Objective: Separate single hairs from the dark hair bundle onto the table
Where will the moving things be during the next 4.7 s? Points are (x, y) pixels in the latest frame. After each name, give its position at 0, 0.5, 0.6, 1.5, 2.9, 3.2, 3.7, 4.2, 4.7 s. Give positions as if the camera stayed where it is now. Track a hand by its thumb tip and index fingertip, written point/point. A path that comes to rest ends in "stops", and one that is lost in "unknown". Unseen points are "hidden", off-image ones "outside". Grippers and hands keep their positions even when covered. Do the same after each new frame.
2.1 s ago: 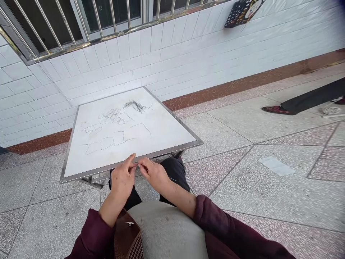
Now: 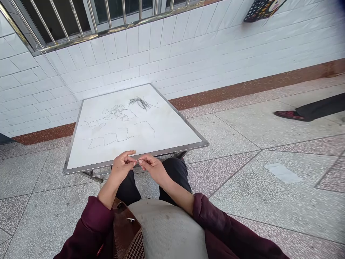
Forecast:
thin dark wire-like strand: (137, 160) (134, 161) (135, 160) (132, 159) (130, 160) (128, 160) (131, 161) (135, 161) (136, 158)
left hand: (138, 162)/(135, 152) (124, 153)/(126, 150) (120, 151)/(124, 150) (131, 152)/(130, 147) (130, 159)/(131, 157) (129, 158)/(130, 156) (134, 160)/(135, 156) (138, 162)/(139, 158) (136, 160)/(136, 156)
right hand: (139, 160)/(139, 162) (139, 162)/(138, 164) (140, 160)/(139, 162) (136, 169)/(134, 171) (134, 171)/(135, 172) (134, 172)/(132, 169) (137, 172)/(133, 173) (140, 172)/(139, 173) (143, 165)/(143, 157)

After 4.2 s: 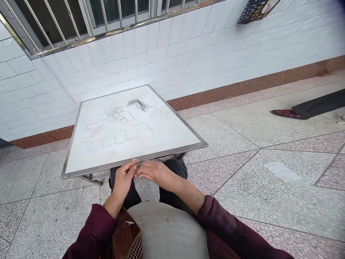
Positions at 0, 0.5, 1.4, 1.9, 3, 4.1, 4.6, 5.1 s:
thin dark wire-like strand: (134, 164) (134, 161) (138, 163) (141, 166) (141, 168) (135, 158) (130, 161) (121, 158)
left hand: (137, 166)/(137, 161) (135, 163)/(134, 159) (139, 169)/(142, 164) (143, 172)/(147, 171) (143, 172)/(147, 174) (137, 169)/(136, 161) (134, 168)/(132, 161) (126, 165)/(121, 157)
right hand: (139, 176)/(138, 176) (142, 168)/(142, 160) (142, 161)/(139, 157) (142, 160)/(141, 163) (144, 162)/(141, 163) (150, 156)/(146, 156) (142, 165)/(139, 167) (139, 165)/(139, 155)

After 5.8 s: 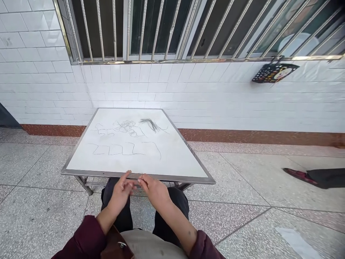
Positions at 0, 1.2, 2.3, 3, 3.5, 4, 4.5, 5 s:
thin dark wire-like strand: (135, 181) (134, 179) (137, 182) (138, 186) (137, 184) (136, 177) (127, 176) (89, 158)
left hand: (133, 180)/(130, 169) (127, 173)/(130, 174) (128, 175)/(126, 165) (130, 180)/(128, 166) (128, 179)/(124, 165) (140, 188)/(137, 178) (130, 181)/(128, 173) (94, 160)/(89, 158)
right hand: (140, 180)/(139, 181) (138, 181)/(134, 180) (143, 180)/(139, 182) (144, 183)/(141, 185) (142, 183)/(139, 184) (150, 179)/(141, 176) (137, 192)/(134, 194) (137, 194)/(137, 197)

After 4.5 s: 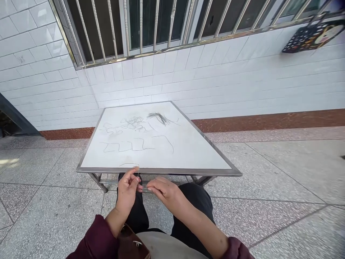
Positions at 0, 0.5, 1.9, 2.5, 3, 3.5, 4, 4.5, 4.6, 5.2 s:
thin dark wire-like strand: (137, 171) (100, 157) (95, 151) (97, 152) (98, 166) (109, 183) (118, 186) stops
left hand: (141, 176)/(138, 168) (104, 159)/(100, 157) (94, 157)/(95, 151) (93, 156)/(90, 152) (98, 163)/(93, 161) (110, 181)/(107, 179) (117, 184)/(114, 175) (120, 185)/(118, 176) (120, 186)/(119, 176) (115, 185)/(114, 175)
right hand: (149, 186)/(146, 189) (150, 189)/(150, 193) (130, 176)/(128, 178) (102, 158)/(102, 160) (100, 170)/(99, 173) (111, 186)/(110, 189) (120, 188)/(120, 189) (125, 187)/(122, 186) (125, 187)/(122, 186) (124, 186)/(123, 182)

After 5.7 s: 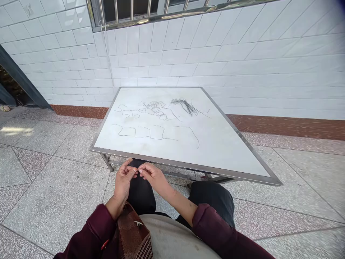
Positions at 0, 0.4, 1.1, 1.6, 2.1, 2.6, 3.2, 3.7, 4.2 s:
thin dark wire-like strand: (137, 170) (136, 172) (139, 169) (144, 176) (147, 166) (142, 167) (139, 171) (142, 173) (139, 182)
left hand: (135, 168)/(132, 159) (134, 166)/(133, 161) (133, 167)/(131, 158) (128, 167)/(127, 159) (143, 175)/(139, 164) (130, 167)/(128, 159) (129, 167)/(127, 160) (131, 168)/(130, 161) (132, 168)/(130, 161)
right hand: (140, 170)/(138, 172) (138, 172)/(138, 173) (140, 171)/(142, 170) (144, 169)/(145, 169) (151, 165)/(149, 164) (149, 170)/(148, 169) (145, 174)/(145, 175) (147, 175)/(150, 176) (143, 183)/(144, 185)

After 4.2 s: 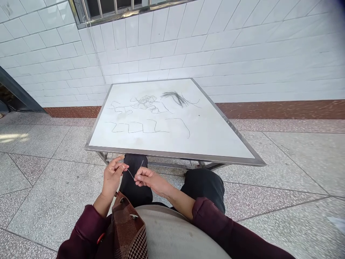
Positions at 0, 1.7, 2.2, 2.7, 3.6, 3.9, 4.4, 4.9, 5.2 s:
thin dark wire-like strand: (133, 176) (106, 129) (109, 126) (103, 124) stops
thin dark wire-like strand: (183, 122) (183, 122) (183, 122) (183, 122) (183, 122) (185, 121) (191, 126) (175, 164) (175, 165)
left hand: (125, 163)/(123, 156) (111, 139)/(103, 127) (107, 135)/(106, 123) (102, 155)/(96, 146) (148, 166)/(152, 164) (148, 165)/(154, 162) (147, 163)/(153, 161) (153, 156)/(156, 154) (161, 168)/(162, 159)

